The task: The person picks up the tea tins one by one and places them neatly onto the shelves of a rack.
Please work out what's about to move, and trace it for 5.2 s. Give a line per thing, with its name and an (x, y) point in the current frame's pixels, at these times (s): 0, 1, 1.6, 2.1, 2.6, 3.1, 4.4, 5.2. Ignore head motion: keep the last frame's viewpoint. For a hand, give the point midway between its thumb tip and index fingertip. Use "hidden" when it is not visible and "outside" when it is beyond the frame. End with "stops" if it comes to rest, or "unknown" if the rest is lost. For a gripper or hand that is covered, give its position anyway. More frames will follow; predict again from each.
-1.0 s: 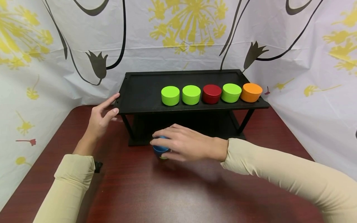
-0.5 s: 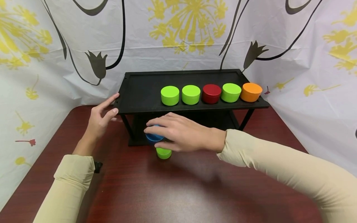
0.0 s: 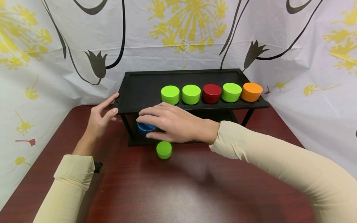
blue round tea tin: (147, 125) (147, 102) (149, 97) stops
right hand: (145, 129) (145, 104) (146, 98) (146, 96) (147, 96) (147, 95) (156, 120) (160, 137)

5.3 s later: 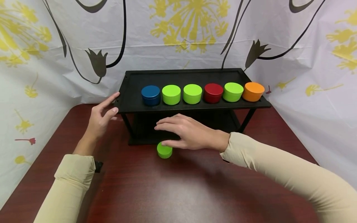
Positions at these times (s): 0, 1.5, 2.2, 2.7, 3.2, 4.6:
lime green round tea tin: (165, 150) (165, 150) (164, 149) (164, 149) (163, 151) (143, 140)
right hand: (162, 137) (163, 149) (163, 151) (164, 152) (162, 154) (143, 142)

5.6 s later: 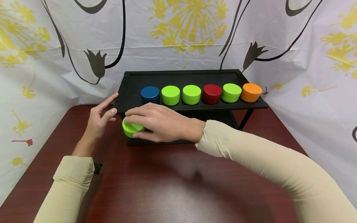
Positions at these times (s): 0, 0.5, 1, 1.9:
lime green round tea tin: (133, 126) (130, 117) (128, 107) (128, 97)
right hand: (132, 130) (129, 120) (127, 109) (125, 98)

